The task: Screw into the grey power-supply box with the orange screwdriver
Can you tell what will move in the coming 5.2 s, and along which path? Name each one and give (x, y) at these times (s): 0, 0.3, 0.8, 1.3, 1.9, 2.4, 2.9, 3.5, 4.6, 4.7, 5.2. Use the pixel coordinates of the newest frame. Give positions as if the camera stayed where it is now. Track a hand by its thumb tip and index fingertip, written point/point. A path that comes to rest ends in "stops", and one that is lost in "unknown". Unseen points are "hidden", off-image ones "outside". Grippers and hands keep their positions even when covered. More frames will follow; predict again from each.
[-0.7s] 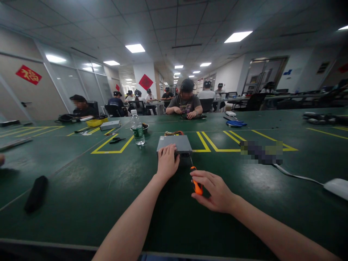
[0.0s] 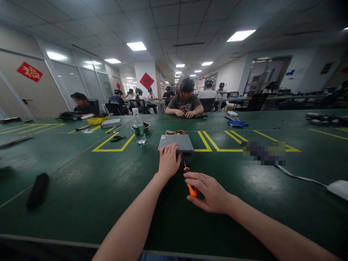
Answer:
right hand: (190, 197)/(186, 183) (187, 202)/(181, 189) (185, 200)/(178, 185) (185, 198)/(178, 184) (189, 195)/(180, 181) (186, 195)/(178, 182) (184, 198)/(178, 184) (182, 198)/(181, 186) (184, 200)/(179, 184) (184, 198)/(177, 186) (183, 198)/(180, 185)

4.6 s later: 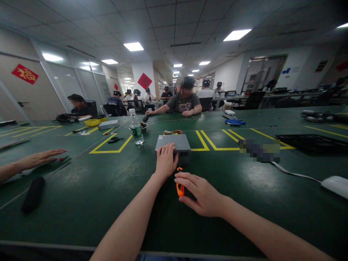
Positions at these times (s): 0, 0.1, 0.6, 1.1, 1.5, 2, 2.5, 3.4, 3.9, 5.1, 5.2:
orange and black screwdriver: (180, 181) (180, 181) (179, 181) (181, 181) (197, 176) (198, 175) (196, 177) (193, 180) (196, 178) (190, 179) (192, 180)
right hand: (180, 199)/(175, 184) (180, 198)/(173, 186) (179, 198)/(176, 185) (181, 197)/(175, 181) (197, 187)/(191, 178) (199, 186)/(191, 175) (194, 194)/(191, 177) (191, 200)/(191, 182) (191, 198)/(194, 182) (190, 195)/(184, 184) (189, 196)/(188, 185)

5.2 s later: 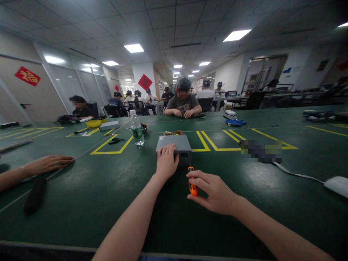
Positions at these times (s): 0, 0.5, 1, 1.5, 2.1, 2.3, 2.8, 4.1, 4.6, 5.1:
orange and black screwdriver: (192, 181) (193, 181) (194, 181) (193, 178) (191, 180) (192, 180) (191, 181) (184, 181) stops
right hand: (190, 197)/(189, 186) (191, 197)/(192, 186) (191, 197)/(192, 183) (193, 195)/(189, 180) (191, 195)/(187, 182) (191, 196)/(190, 182) (190, 197)/(185, 182) (185, 198)/(180, 185) (183, 201)/(185, 188) (182, 200)/(182, 184)

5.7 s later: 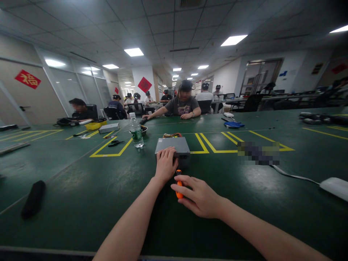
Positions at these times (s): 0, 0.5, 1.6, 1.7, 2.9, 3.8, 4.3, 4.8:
right hand: (181, 200)/(173, 187) (181, 198)/(174, 183) (178, 200)/(172, 187) (176, 202)/(174, 188) (176, 200)/(171, 189) (176, 199)/(172, 189) (174, 202)/(173, 191) (176, 198)/(177, 187)

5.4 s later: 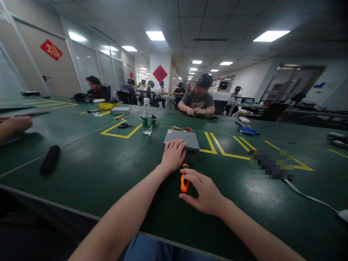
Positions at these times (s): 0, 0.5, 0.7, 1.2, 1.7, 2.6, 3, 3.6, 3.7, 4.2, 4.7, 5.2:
orange and black screwdriver: (185, 178) (182, 178) (183, 177) (185, 177) (187, 177) (186, 177) (183, 177) (186, 177) (184, 178) (189, 177) (201, 179) (206, 176)
right hand: (181, 194)/(181, 178) (180, 193)/(177, 178) (179, 191)/(179, 180) (181, 190)/(181, 180) (180, 191)/(184, 180) (182, 190)/(182, 178) (180, 192)/(178, 179) (180, 194)/(182, 181) (180, 194)/(180, 179) (183, 188)/(187, 179) (197, 184)/(193, 177) (203, 180)/(199, 177)

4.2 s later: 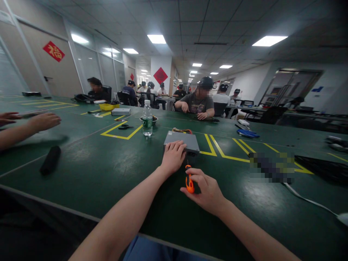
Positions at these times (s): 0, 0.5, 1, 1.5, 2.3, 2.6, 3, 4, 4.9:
orange and black screwdriver: (189, 178) (201, 181) (206, 178) (206, 178) (201, 179) (201, 181) stops
right hand: (184, 189)/(187, 180) (197, 185)/(193, 179) (203, 182)/(199, 179) (203, 183)/(200, 178) (199, 191)/(196, 179) (201, 196)/(196, 181) (195, 199)/(195, 183) (196, 196)/(193, 181) (195, 198)/(195, 184)

